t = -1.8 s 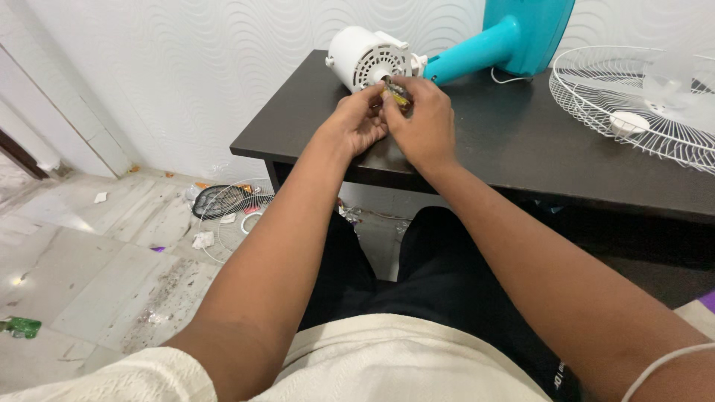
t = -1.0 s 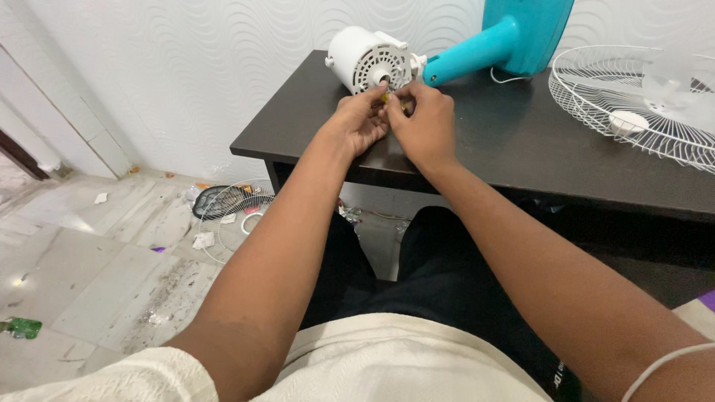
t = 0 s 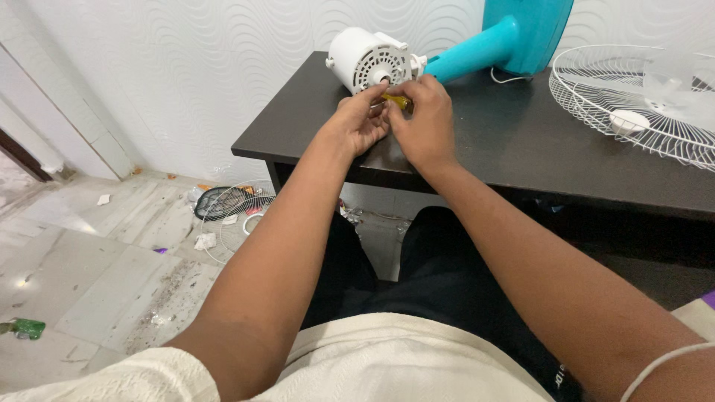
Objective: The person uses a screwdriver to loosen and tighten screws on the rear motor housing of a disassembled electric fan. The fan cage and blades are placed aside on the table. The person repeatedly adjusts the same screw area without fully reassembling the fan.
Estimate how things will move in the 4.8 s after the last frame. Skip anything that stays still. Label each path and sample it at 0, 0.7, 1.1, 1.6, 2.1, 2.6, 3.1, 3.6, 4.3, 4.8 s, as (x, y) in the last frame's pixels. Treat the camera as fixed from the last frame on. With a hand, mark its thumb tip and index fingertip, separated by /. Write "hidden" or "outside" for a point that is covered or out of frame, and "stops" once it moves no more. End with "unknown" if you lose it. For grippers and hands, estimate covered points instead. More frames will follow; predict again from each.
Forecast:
right hand: (391, 103)/(395, 96) (395, 93)/(403, 94) (393, 100)/(401, 88) (398, 100)/(402, 86) (395, 97)/(401, 90) (398, 94)/(406, 83) (396, 93)/(404, 89) (394, 96)/(400, 83) (394, 101)/(400, 92) (391, 104)/(396, 94)

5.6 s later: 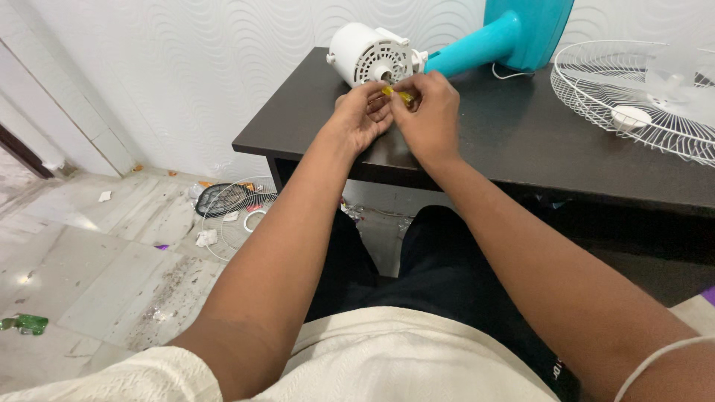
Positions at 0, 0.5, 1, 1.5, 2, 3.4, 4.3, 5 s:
yellow-handled screwdriver: (399, 95) (397, 96) (398, 97) (400, 100) (400, 99) (395, 52) stops
left hand: (382, 81)/(387, 87) (381, 82)/(387, 88) (382, 82)/(388, 87) (383, 84)/(387, 87) (382, 84)/(387, 88) (358, 92)/(356, 83) (357, 92)/(358, 78) (364, 91)/(361, 79)
right hand: (395, 95)/(401, 89) (392, 99)/(398, 90) (388, 95)/(399, 91) (397, 103)/(391, 93) (399, 102)/(394, 89) (404, 39)/(404, 39) (397, 28)/(397, 34) (387, 43)/(393, 40)

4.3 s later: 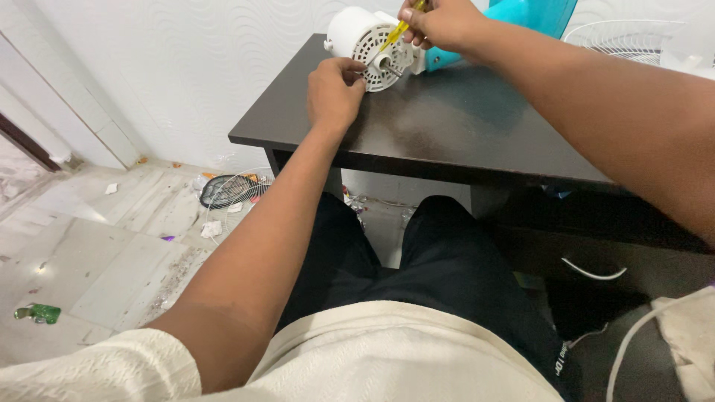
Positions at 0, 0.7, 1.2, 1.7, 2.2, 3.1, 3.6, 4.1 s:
yellow-handled screwdriver: (399, 30) (399, 34) (392, 29) (389, 31) (403, 71) (401, 80) stops
right hand: (403, 13)/(402, 20) (392, 29)/(398, 26) outside/(396, 13) (400, 7)/(395, 15) (408, 73)/(408, 68) (407, 80)/(405, 79) (405, 87)/(403, 72) (411, 84)/(405, 73)

